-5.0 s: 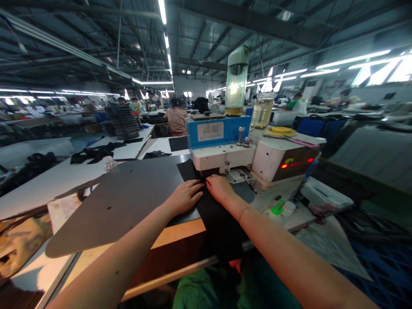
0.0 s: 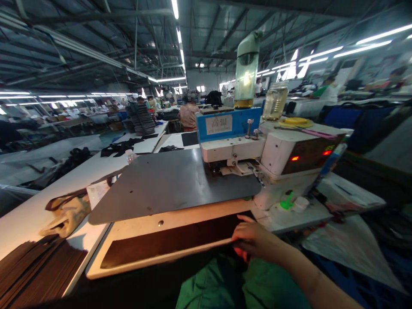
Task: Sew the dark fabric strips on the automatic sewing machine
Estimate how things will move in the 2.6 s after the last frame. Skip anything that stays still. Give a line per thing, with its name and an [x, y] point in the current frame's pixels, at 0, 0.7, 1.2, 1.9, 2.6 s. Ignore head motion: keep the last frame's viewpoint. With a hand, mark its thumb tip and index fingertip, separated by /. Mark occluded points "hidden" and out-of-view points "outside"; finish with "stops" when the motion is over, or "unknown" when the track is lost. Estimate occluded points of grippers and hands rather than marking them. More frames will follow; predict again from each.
dark fabric strip: [145, 282] [165, 238] [230, 250] [231, 262] [235, 258]
right hand: [233, 242]/[234, 246] [261, 210]/[255, 212] [235, 231]/[224, 222] [231, 231]/[222, 227] [229, 221]/[224, 225]

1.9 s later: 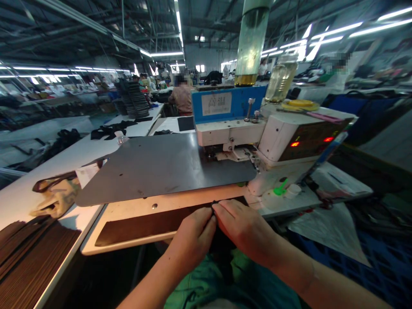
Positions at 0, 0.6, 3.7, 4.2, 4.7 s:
dark fabric strip: [220, 245] [224, 241] [176, 215] stops
right hand: [222, 215]/[214, 211] [221, 206]/[216, 210] unknown

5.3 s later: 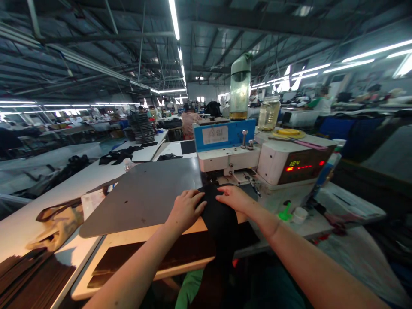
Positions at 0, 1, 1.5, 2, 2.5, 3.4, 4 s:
dark fabric strip: [223, 233] [229, 231] [228, 233] [224, 229] [223, 227] [220, 216] [214, 203]
right hand: [216, 198]/[214, 192] [213, 185]/[211, 184] stops

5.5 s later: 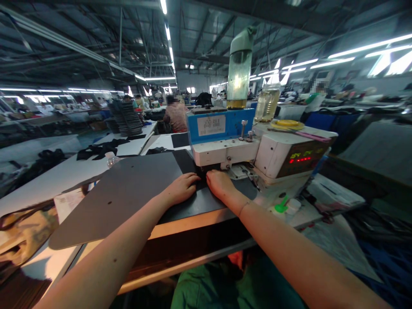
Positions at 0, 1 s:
dark fabric strip: [191, 168] [181, 184]
left hand: [194, 186]/[201, 180] [176, 225]/[177, 216]
right hand: [208, 176]/[208, 179] [210, 217]/[200, 204]

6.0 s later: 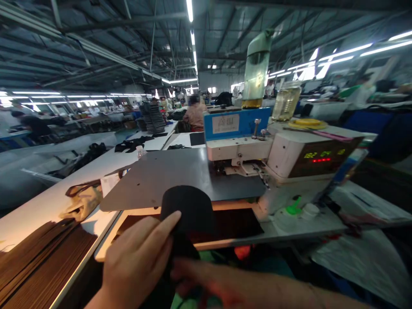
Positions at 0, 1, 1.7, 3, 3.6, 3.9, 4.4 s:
dark fabric strip: [185, 221] [231, 218] [231, 217] [229, 216] [226, 210] [225, 206] [223, 201]
left hand: [164, 232]/[176, 214] [214, 187]/[214, 183] [214, 184]/[215, 179] [213, 181]/[215, 176] stops
right hand: outside/[182, 303] [222, 184]/[220, 187] [220, 175]/[215, 171] stops

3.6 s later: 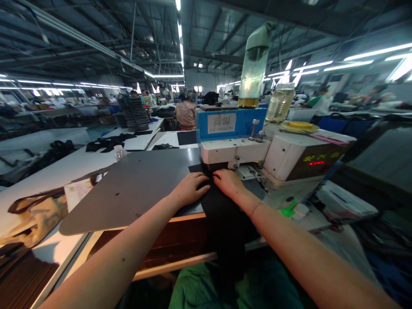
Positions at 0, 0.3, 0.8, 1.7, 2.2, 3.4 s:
dark fabric strip: [224, 219] [222, 214] [220, 208] [216, 201] [212, 192] [196, 162]
left hand: [210, 187]/[210, 180] [209, 187]/[210, 180] [210, 187]/[211, 180] [210, 188]/[211, 181] [211, 189]/[211, 182] [197, 173]/[203, 170]

